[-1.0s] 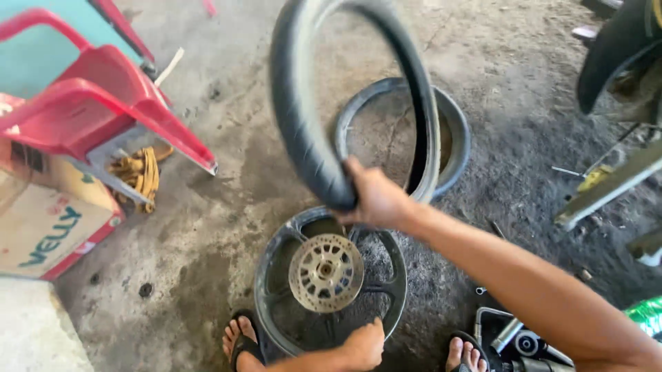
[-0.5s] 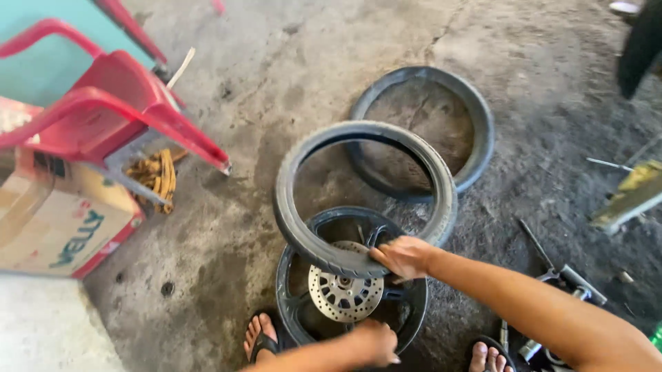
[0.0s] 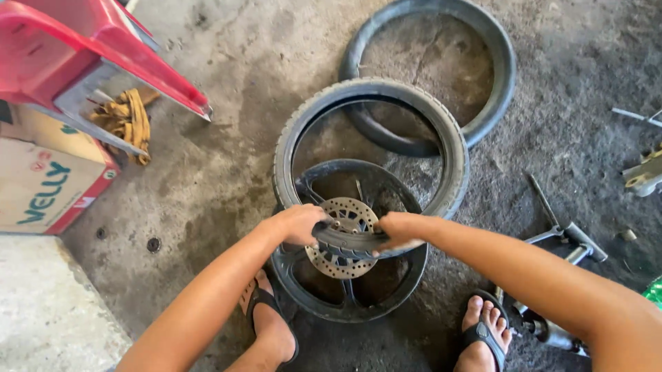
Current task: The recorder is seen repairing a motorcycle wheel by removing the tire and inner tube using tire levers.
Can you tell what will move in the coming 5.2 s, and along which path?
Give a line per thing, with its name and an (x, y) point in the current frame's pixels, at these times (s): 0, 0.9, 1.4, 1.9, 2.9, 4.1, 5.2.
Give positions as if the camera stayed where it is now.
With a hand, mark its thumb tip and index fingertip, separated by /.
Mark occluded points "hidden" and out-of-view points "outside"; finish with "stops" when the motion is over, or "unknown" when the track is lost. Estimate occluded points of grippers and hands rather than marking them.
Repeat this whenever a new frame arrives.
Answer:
black treaded motorcycle tire: (370, 168) (368, 165) (366, 163) (365, 163) (365, 164) (367, 164) (346, 142)
left hand: (314, 247)/(326, 223) (306, 244)/(323, 199) (307, 243)/(322, 197) (310, 243)/(315, 225) (309, 246)/(317, 223) (309, 249)/(316, 223) (294, 203)/(289, 126)
right hand: (380, 259)/(378, 235) (319, 228)/(318, 228) (322, 222)/(320, 216) (332, 223)/(322, 217) (337, 251)/(329, 232) (325, 237)/(325, 229) (321, 167)/(318, 159)

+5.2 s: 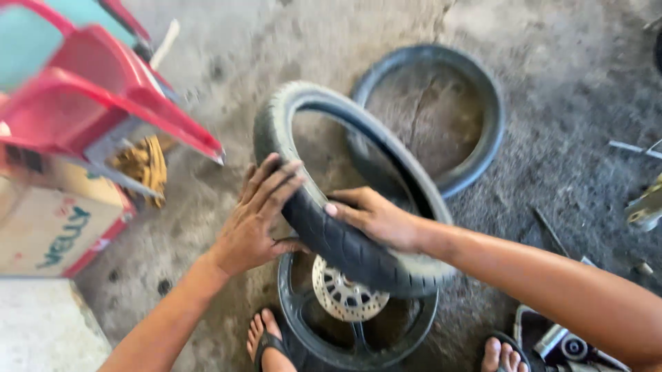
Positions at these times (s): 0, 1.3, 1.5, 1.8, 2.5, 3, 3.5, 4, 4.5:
black treaded motorcycle tire: (354, 189) (407, 154) (412, 147) (417, 147) (422, 154) (422, 166) (377, 155) (291, 140) (297, 143)
left hand: (305, 248)/(300, 177) (359, 102)/(363, 117) (367, 93)/(361, 113) (374, 100)/(366, 116) (369, 117)/(392, 135) (403, 130)/(400, 137) (289, 168)/(293, 151) (250, 186)/(234, 187) (320, 261)/(319, 239)
right hand: (331, 213)/(327, 203) (388, 141)/(362, 147) (394, 132)/(369, 137) (398, 127)/(369, 139) (420, 129)/(380, 147) (408, 194)/(386, 180) (351, 273)/(346, 225) (351, 207)/(343, 190) (448, 217)/(440, 184)

